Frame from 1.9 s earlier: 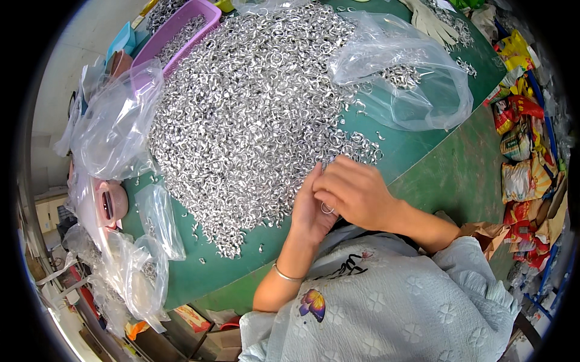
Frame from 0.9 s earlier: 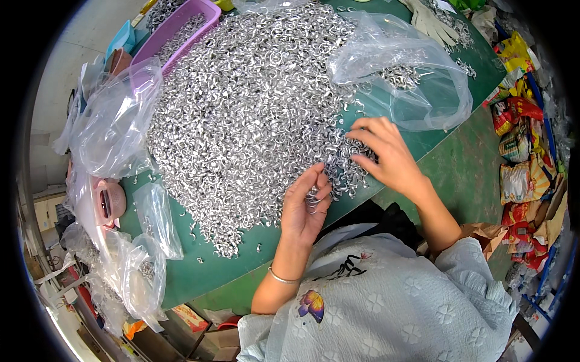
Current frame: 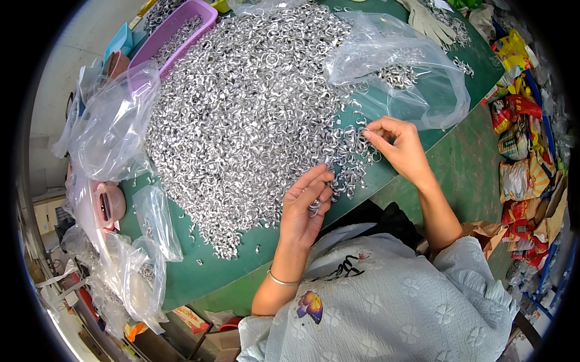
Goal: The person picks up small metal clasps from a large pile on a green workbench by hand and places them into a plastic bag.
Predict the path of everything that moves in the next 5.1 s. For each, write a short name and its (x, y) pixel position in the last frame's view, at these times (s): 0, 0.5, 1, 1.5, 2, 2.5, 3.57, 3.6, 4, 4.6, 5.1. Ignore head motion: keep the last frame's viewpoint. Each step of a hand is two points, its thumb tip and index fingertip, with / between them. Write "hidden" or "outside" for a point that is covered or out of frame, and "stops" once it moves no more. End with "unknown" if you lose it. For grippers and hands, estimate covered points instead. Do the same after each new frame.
bunch of metal rings: (314, 205) (314, 206) (314, 206) (313, 207) (311, 208) (310, 209) (308, 209) (307, 209) (309, 215) stops
left hand: (321, 181)/(323, 163) (322, 182)/(325, 164) (321, 180)/(325, 164) (318, 179)/(323, 164) (318, 180)/(320, 163) (308, 177)/(325, 179) (302, 181)/(325, 180) (301, 180)/(325, 183) (300, 186)/(315, 210) stops
right hand: (369, 133)/(367, 128) (372, 133)/(370, 126) (363, 134)/(361, 119) (377, 122)/(364, 108) (381, 122)/(374, 112) (374, 138)/(367, 125) (366, 138)/(364, 132) (365, 140)/(363, 131) (328, 186)/(314, 170) (359, 141)/(354, 129) (341, 141)/(343, 131)

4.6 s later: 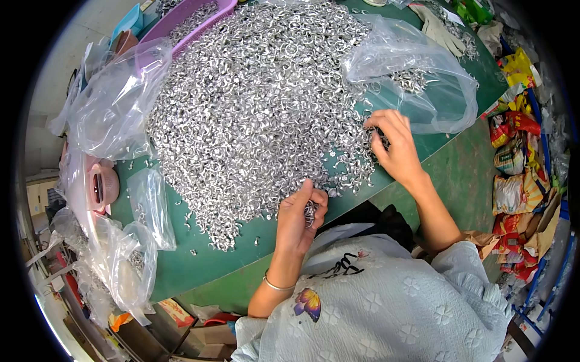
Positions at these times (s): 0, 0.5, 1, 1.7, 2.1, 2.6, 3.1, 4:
left hand: (304, 180)/(318, 201) (305, 180)/(317, 200) (305, 179)/(319, 197) (300, 179)/(314, 192) (300, 179)/(313, 191) (299, 180)/(311, 191) (307, 181)/(322, 179) (309, 182)/(333, 191)
right hand: (368, 139)/(364, 127) (349, 138)/(352, 128) (352, 145)/(355, 126) (359, 145)/(363, 120) (352, 142)/(353, 125) (383, 112)/(372, 105) (362, 125)/(360, 127) (343, 155)/(339, 146)

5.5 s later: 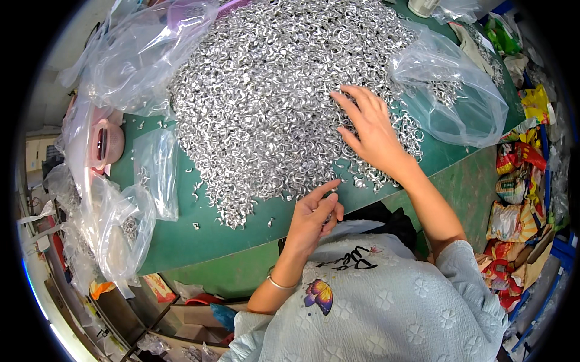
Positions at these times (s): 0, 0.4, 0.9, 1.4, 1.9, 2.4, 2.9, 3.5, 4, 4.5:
bunch of metal rings: hidden hidden hidden (283, 236) (259, 218) (281, 233) (262, 252) (264, 245) (272, 233) (270, 232)
left hand: (334, 194)/(339, 182) (341, 205)/(334, 184) (340, 209)/(330, 185) (293, 224)/(290, 217) (269, 203)/(264, 198) (271, 206)/(291, 206) (260, 229)/(271, 226) (257, 220)/(271, 214) (258, 212)/(277, 198) (259, 212)/(275, 198)
right hand: (345, 127)/(338, 101) (341, 160)/(335, 136) (329, 154)/(326, 127) (292, 183)/(278, 162) (289, 160)/(292, 158) (283, 198)/(276, 188) (285, 197)/(275, 189) (314, 169)/(309, 161) (312, 168)/(305, 152) (304, 170)/(296, 156)

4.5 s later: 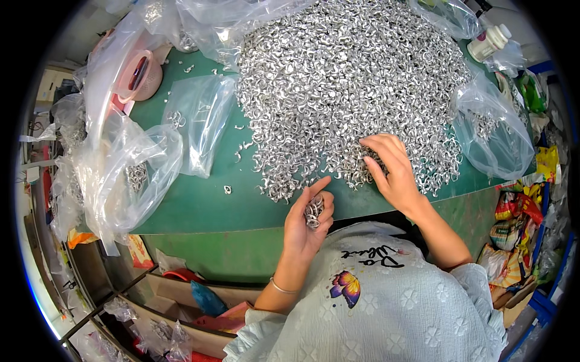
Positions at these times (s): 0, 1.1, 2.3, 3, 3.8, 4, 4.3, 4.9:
bunch of metal rings: (314, 213) (325, 207) hidden hidden hidden hidden hidden hidden
left hand: (309, 189)/(327, 179) (310, 181)/(337, 172) (286, 168)/(291, 152) (332, 113)/(337, 92) (422, 38)/(412, 20) (423, 41)/(413, 21) (425, 47)/(413, 24) (413, 22)/(416, 16)
right hand: (367, 159)/(365, 143) (358, 174)/(347, 164) (360, 181)/(356, 173) (394, 96)/(397, 74) (444, 46)/(446, 51) (445, 45)/(447, 53) (443, 46)/(449, 53) (442, 49)/(444, 47)

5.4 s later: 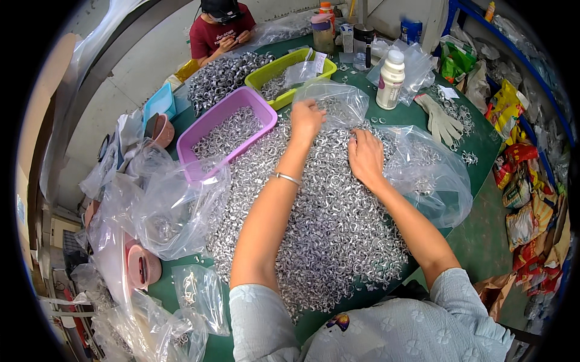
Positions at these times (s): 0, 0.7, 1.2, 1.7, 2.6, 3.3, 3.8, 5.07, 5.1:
scoop of silver clasps: hidden (343, 147) (340, 152) (338, 163) (337, 197) (329, 250) hidden hidden hidden
left hand: (318, 108)/(320, 106) (344, 160)/(334, 137) (345, 161)/(338, 137) (345, 172)/(344, 148) (340, 209)/(342, 179) (319, 256)/(325, 236) (312, 271)/(319, 247) (333, 290)/(340, 276) (333, 284)/(338, 270)
right hand: (354, 140)/(356, 132) (355, 143)/(356, 137) (351, 144)/(352, 140) (345, 153)/(347, 153) (346, 186)/(347, 181) (325, 250)/(325, 239) (348, 235)/(345, 226) (372, 265)/(369, 260) (371, 262)/(369, 257)

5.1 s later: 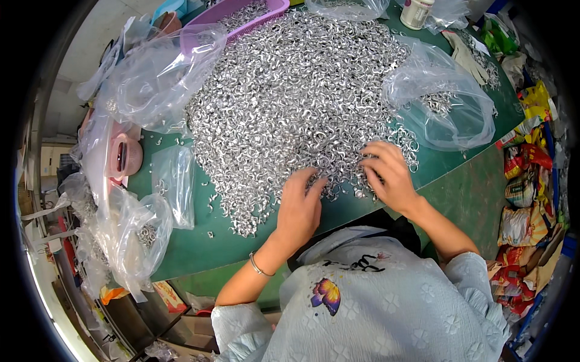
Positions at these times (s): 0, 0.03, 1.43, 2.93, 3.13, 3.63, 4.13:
silver ring clasp: hidden hidden hidden (282, 175) (285, 176) (293, 177) hidden
few silver ring clasps: hidden hidden hidden (384, 138) (377, 127) hidden hidden
left hand: (314, 189)/(325, 171) (314, 181)/(323, 162) (308, 191)/(306, 179) (285, 175)/(287, 169) (288, 174)/(290, 167) (292, 172)/(300, 169) (292, 170)/(289, 176)
right hand: (364, 169)/(362, 160) (363, 163)/(362, 156) (359, 168)/(361, 160) (393, 125)/(381, 121) (380, 124)/(375, 125) (373, 102)/(375, 97) (378, 115)/(376, 121)

